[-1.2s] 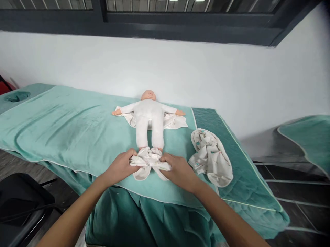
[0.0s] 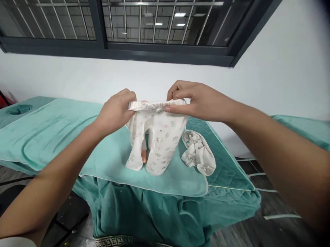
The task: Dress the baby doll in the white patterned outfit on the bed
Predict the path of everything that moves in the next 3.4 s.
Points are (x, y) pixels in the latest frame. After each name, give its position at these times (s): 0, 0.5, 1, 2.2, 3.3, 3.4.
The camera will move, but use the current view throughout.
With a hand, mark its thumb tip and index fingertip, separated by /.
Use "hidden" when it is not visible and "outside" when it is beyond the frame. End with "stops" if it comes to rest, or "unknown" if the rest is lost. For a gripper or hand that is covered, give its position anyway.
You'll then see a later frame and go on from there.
baby doll: (144, 152) (144, 152) (144, 152) (140, 111) (99, 112) (99, 112)
white baby pants with pale print: (157, 134) (145, 130) (137, 117) (123, 138) stops
white baby shirt with pale print: (166, 125) (166, 125) (166, 125) (166, 125) (148, 127) (150, 128)
left hand: (138, 110)/(135, 112) (131, 95)/(123, 101) unknown
right hand: (163, 111)/(175, 111) (165, 109)/(177, 109) (151, 76)/(148, 88) (138, 100)/(139, 103) (136, 117)/(141, 118) (140, 120)/(144, 120)

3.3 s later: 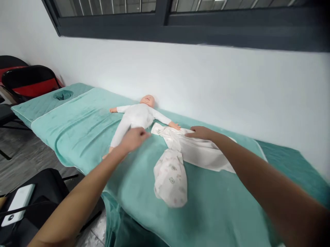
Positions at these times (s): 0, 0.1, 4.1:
left hand: (143, 130)/(141, 133) (157, 145)/(152, 147) unknown
right hand: (184, 130)/(189, 133) (190, 136)/(194, 136) outside

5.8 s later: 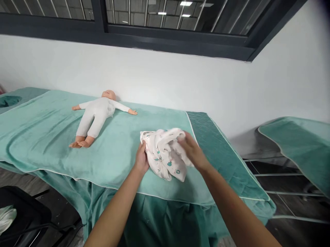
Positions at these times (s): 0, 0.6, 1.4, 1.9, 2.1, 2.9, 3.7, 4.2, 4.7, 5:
white baby shirt with teal print: (156, 154) (156, 153) (166, 153) (166, 155) (162, 157) (164, 144) (153, 141) (150, 142) (150, 133) (150, 133)
white baby pants with teal print: (171, 152) (179, 141) (206, 154) (212, 155) stops
left hand: (147, 140)/(150, 136) (147, 141)/(153, 138) (150, 142)/(154, 139) (165, 134)/(160, 136) (164, 133)/(156, 136) (131, 127)/(136, 121) (127, 125)/(125, 122) (141, 128)/(139, 123) (143, 122)/(139, 119) (143, 120)/(138, 119)

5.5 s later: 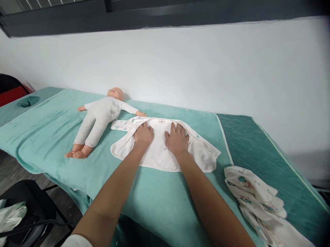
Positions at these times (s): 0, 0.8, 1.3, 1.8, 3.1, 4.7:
left hand: (150, 126)/(145, 123) (152, 148)/(148, 138) (150, 160)/(150, 163) (148, 157)/(149, 160) (141, 155)/(143, 159) (90, 117)/(94, 120)
right hand: (168, 132)/(173, 124) (168, 155)/(170, 144) (184, 168)/(189, 175) (208, 145)/(212, 148) (148, 145)/(152, 135) (114, 98)/(123, 99)

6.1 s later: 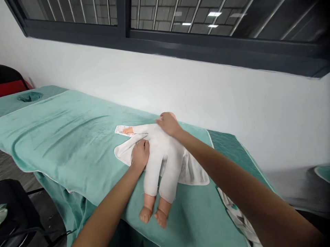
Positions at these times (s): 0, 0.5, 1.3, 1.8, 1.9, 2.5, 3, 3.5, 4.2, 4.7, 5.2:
baby doll: (164, 148) (165, 150) (172, 152) (169, 154) (168, 154) (173, 150) (171, 146) (165, 144) (167, 146) (164, 140) (161, 141)
white baby shirt with teal print: (188, 167) (141, 156) (142, 152) (143, 154) (143, 155) (144, 152) (146, 151) (188, 167) (163, 147) (183, 163) (183, 163)

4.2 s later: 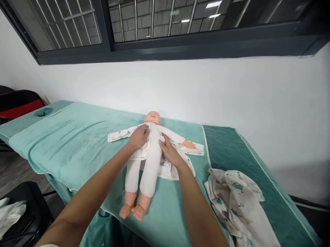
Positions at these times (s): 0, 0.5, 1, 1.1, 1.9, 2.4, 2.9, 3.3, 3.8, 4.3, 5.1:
baby doll: (150, 144) (148, 139) (146, 140) (146, 141) (143, 138) (142, 141) (145, 146) stops
white baby shirt with teal print: (144, 145) (166, 159) (166, 159) (168, 158) (171, 149) (171, 147) (151, 141) (143, 140) (144, 142) stops
left hand: (149, 129)/(150, 128) (176, 137)/(183, 132) (171, 132)/(175, 129) (169, 131)/(174, 129) (165, 132)/(169, 132) (168, 136)/(168, 131) unknown
right hand: (159, 140)/(161, 133) (160, 141)/(161, 134) (173, 144)/(175, 141) (175, 143)/(179, 144) (199, 130)/(201, 137) (187, 127)/(186, 132) (163, 141)/(160, 137) (149, 148)/(147, 142) (159, 163)/(164, 156) (163, 168)/(168, 162) (160, 170)/(159, 157)

